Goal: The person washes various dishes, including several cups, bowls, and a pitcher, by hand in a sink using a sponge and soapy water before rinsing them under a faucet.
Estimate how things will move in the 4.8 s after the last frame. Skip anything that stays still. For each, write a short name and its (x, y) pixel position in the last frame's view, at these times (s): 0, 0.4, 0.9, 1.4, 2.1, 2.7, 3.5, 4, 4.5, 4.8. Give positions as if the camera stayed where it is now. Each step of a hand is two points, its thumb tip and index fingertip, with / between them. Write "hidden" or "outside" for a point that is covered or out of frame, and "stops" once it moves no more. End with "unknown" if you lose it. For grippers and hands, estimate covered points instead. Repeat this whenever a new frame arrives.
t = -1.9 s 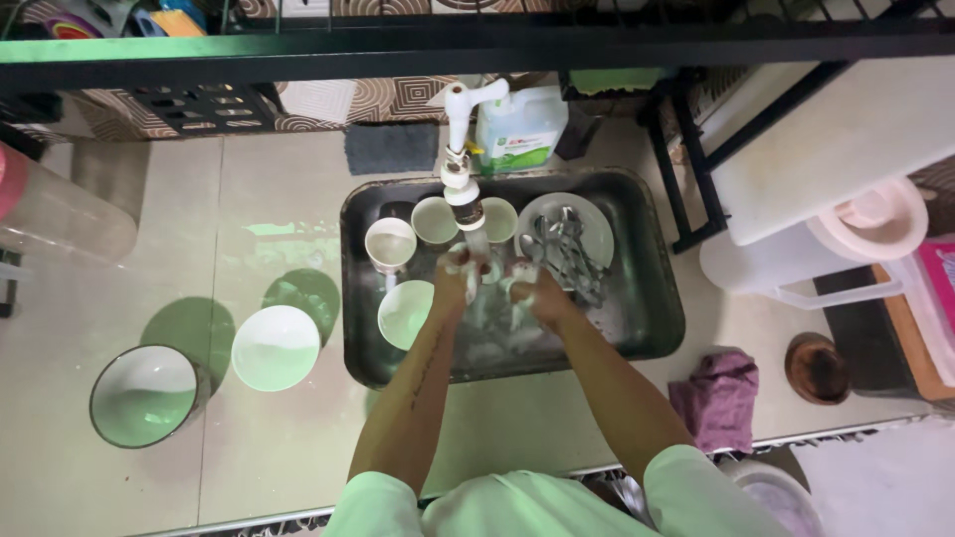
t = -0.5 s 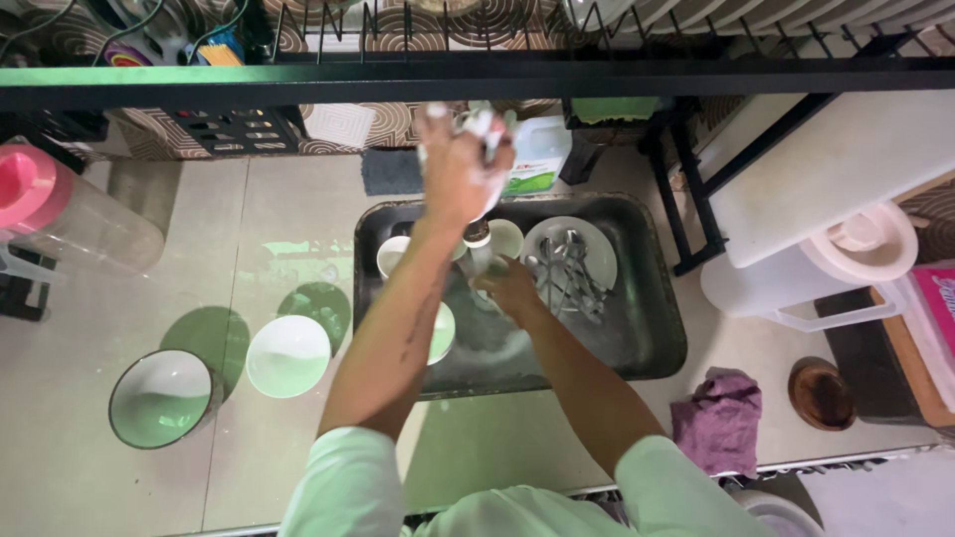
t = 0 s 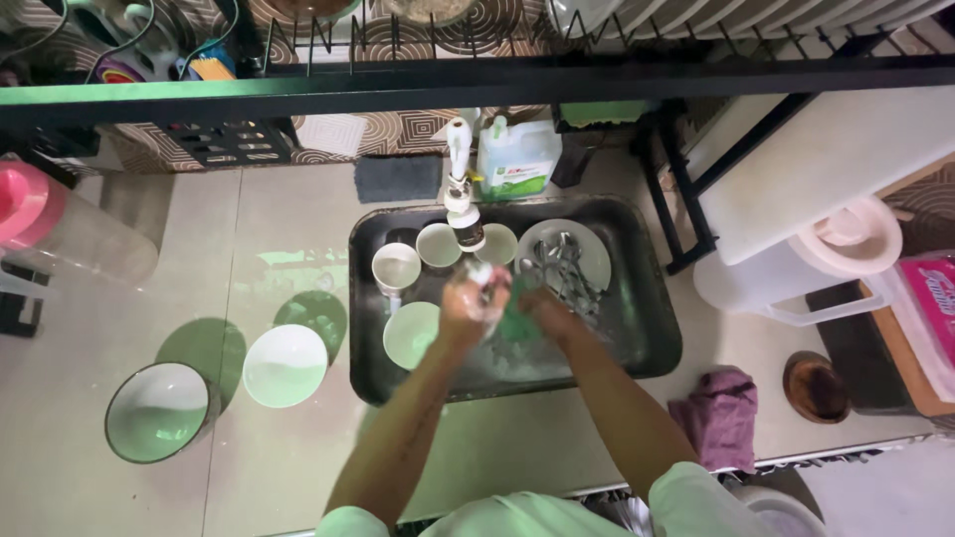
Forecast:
green sponge: (515, 318) (505, 253) (501, 184) (494, 166) (493, 168) (510, 231) (471, 272) (475, 277) (475, 278) (475, 293)
dish soap jug with green label: (518, 158) (518, 158) (509, 137) hidden hidden (525, 141) (515, 170) stops
left hand: (503, 281)/(501, 267) (498, 258)/(497, 251) (501, 189)/(491, 186) (483, 162)/(490, 156) (479, 158)/(486, 154) (500, 230)/(501, 231) (462, 257)/(457, 254) (454, 252)/(453, 255) (476, 265)/(467, 256) (458, 269)/(463, 275)
right hand: (518, 305)/(505, 285) (512, 227)/(516, 200) (515, 142)/(504, 105) (518, 146)/(507, 123) (512, 144)/(500, 118) (487, 125)/(486, 111) (493, 131)/(497, 117) (477, 264)/(476, 244) (502, 161)/(500, 140) (474, 205)/(479, 164)

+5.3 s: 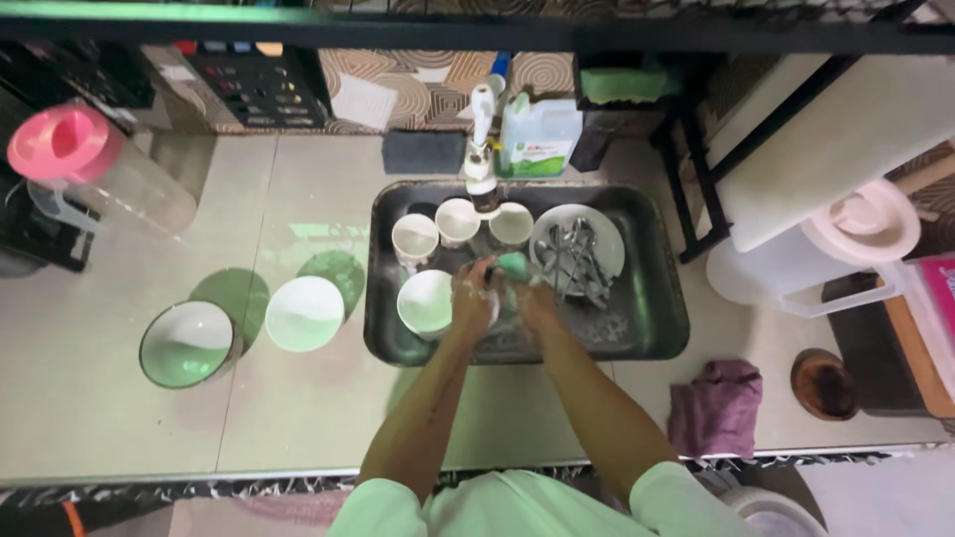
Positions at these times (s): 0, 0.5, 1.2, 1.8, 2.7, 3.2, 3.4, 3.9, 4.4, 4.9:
green sponge: (512, 270) (493, 289) (436, 304) (499, 281) (506, 279) (489, 293) (491, 291) (494, 297) (484, 284) (512, 279)
small white bowl: (304, 313) (304, 313) (311, 313) (432, 296) (487, 300) (485, 305) (485, 302) (485, 300) (473, 283) (472, 274)
left hand: (493, 275)/(489, 262) (478, 304)/(470, 285) (348, 337)/(329, 330) (450, 328)/(436, 314) (452, 283)/(480, 276) (460, 283)/(489, 275) (454, 284)/(486, 280) (472, 281)/(492, 274) (452, 265)/(479, 262) (477, 265)/(467, 242)
right hand: (507, 279)/(502, 285) (492, 294)/(496, 288) (445, 303)/(432, 290) (491, 278)/(488, 280) (520, 292)/(517, 265) (495, 313)/(492, 300) (502, 313)/(494, 300) (485, 307)/(481, 292) (489, 296)/(478, 282) (496, 287)/(476, 286)

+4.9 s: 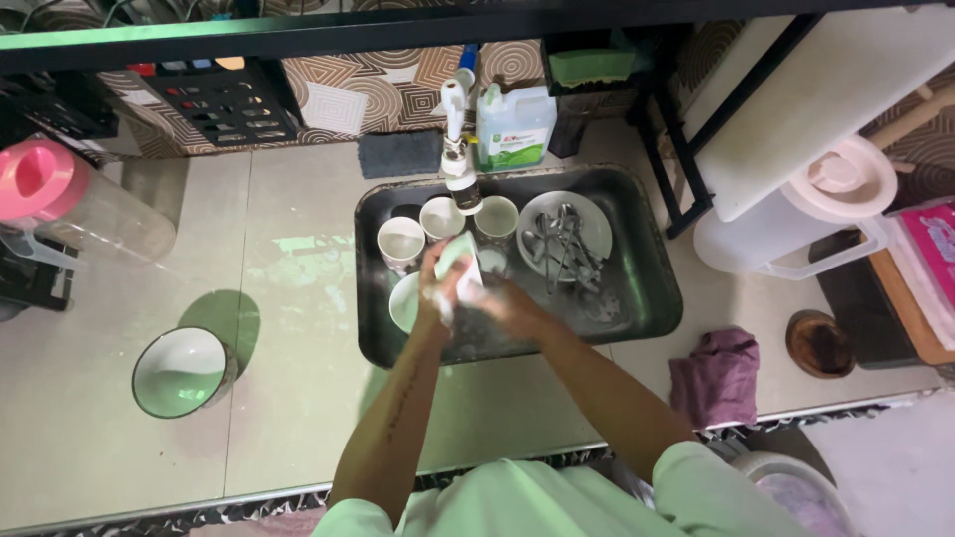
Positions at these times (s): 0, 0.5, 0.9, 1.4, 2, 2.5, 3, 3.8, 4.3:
green sponge: (500, 270) (529, 260) (525, 261) (480, 289) (493, 257) (493, 267) (493, 266) (493, 263) hidden
small white bowl: (460, 270) (488, 276) (481, 290) (483, 296) (489, 282) (495, 290) (494, 281) (478, 286) (481, 290)
left hand: (462, 259)/(451, 237) (449, 252)/(483, 253) (497, 296)/(489, 272) (500, 302)/(500, 287) (492, 314)/(488, 290) (511, 327)/(505, 301) (478, 290)/(471, 265) (440, 266)/(458, 271) (433, 265)/(454, 265)
right hand: (484, 280)/(464, 280) (508, 268)/(493, 260) (508, 263)/(511, 248) (491, 294)/(494, 279) (496, 269)/(479, 254) (485, 284)/(479, 271) (506, 273)/(499, 259) (481, 270)/(489, 255) (507, 273)/(494, 263)

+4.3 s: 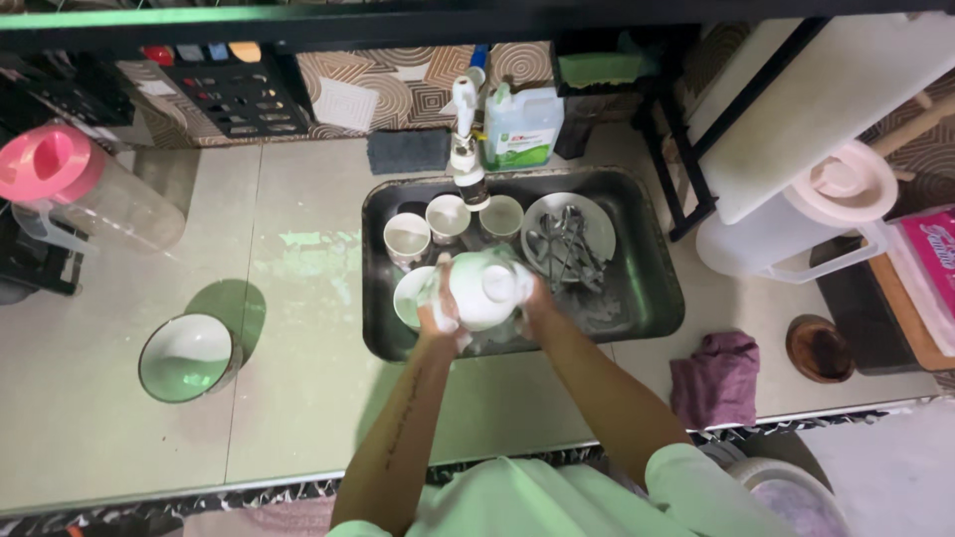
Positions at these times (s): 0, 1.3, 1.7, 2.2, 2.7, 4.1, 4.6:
green sponge: hidden (509, 282) (403, 296) (233, 354) (314, 309) (480, 315) (488, 308)
small white bowl: (485, 289) (427, 288) (419, 293) stops
dark-rimmed patterned bowl: (187, 358) (187, 358) (187, 358) (195, 356) (236, 329) (493, 300) (500, 296)
left hand: (439, 262)/(460, 263) (445, 317)/(439, 312) (282, 345)/(274, 330) (232, 393)/(224, 369) (275, 368)/(270, 358) (449, 290)/(486, 277) (453, 286)/(487, 276)
right hand: (511, 274)/(498, 264) (505, 275)/(502, 272) (398, 286)/(395, 276) (234, 325)/(213, 337) (302, 297)/(296, 289) (469, 342)/(477, 305) (465, 352)/(476, 312)

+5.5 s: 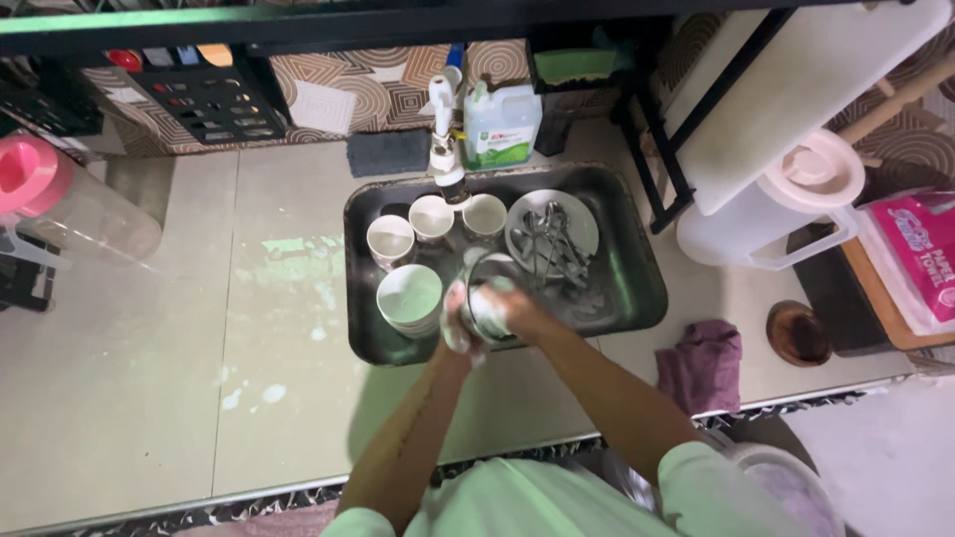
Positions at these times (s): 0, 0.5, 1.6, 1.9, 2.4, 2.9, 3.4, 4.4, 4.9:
green sponge: (489, 303) (491, 286) (543, 269) (551, 253) (521, 263) (493, 266) (532, 249) (539, 265) (570, 288)
dark-rimmed patterned bowl: (495, 295) (495, 292) (490, 285) (493, 286) (498, 299) (504, 297) (527, 299) (503, 278) (507, 304)
left hand: (460, 286)/(475, 277) (451, 283)/(480, 266) (443, 267)/(482, 261) (469, 293)/(474, 283) (519, 315)/(511, 294) (514, 312)/(509, 287) (532, 328)/(534, 302) (457, 265)/(474, 272) (507, 284)/(496, 288)
right hand: (475, 304)/(479, 291) (494, 313)/(481, 296) (528, 265)/(518, 255) (533, 254)/(528, 236) (503, 293)/(506, 262) (484, 294)/(472, 274) (518, 268)/(511, 267) (534, 267)/(528, 247) (574, 273)/(576, 252)

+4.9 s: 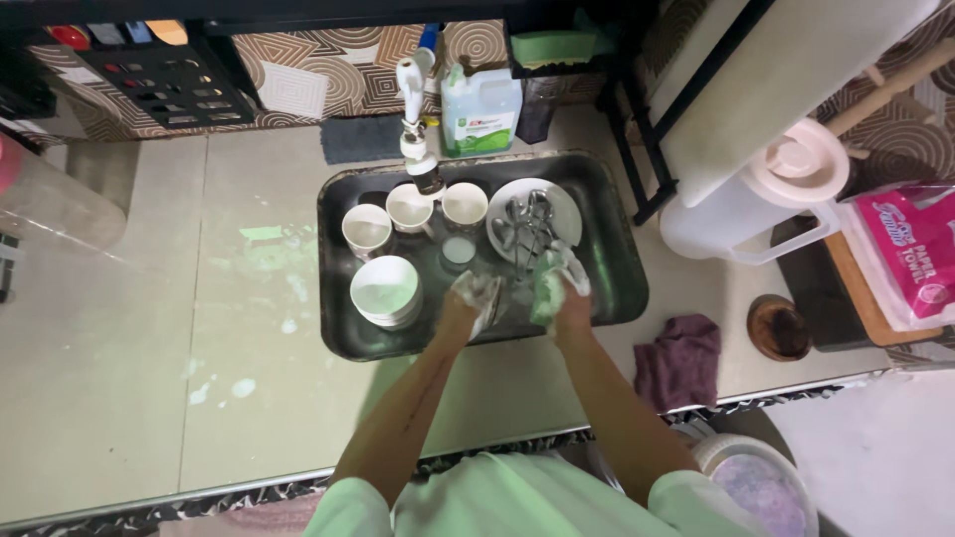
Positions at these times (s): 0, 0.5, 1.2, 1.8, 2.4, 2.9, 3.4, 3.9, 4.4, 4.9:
green sponge: (551, 286) (526, 283) (460, 298) (427, 282) (427, 282) (427, 282) (427, 282) (427, 282) (427, 282) hidden
dark-rimmed patterned bowl: (486, 303) (460, 300) (439, 323) (439, 323) (439, 323) (439, 323) (439, 323) (439, 323) (439, 323) hidden
clear plastic pitcher: (57, 203) (57, 203) (57, 203) (57, 203) (83, 200) (141, 219) (278, 247) (428, 270) (478, 253) (526, 281)
pink pitcher lid: (6, 158) (6, 158) (6, 158) (6, 158) outside outside outside (398, 299) (577, 235) (659, 226)
left hand: (488, 282)/(478, 287) (482, 320)/(479, 317) (448, 324)/(438, 327) (112, 322)/(135, 335) outside outside (146, 289)/(125, 317) (406, 324)/(363, 322) (464, 309)/(421, 317) (491, 309)/(488, 307)
right hand: (555, 271)/(556, 249) (544, 276)/(542, 257) (465, 298)/(463, 264) (172, 316)/(149, 297) outside (16, 271)/(1, 240) (169, 233)/(140, 197) (451, 287)/(437, 271) (596, 251)/(596, 239) (664, 250)/(672, 239)

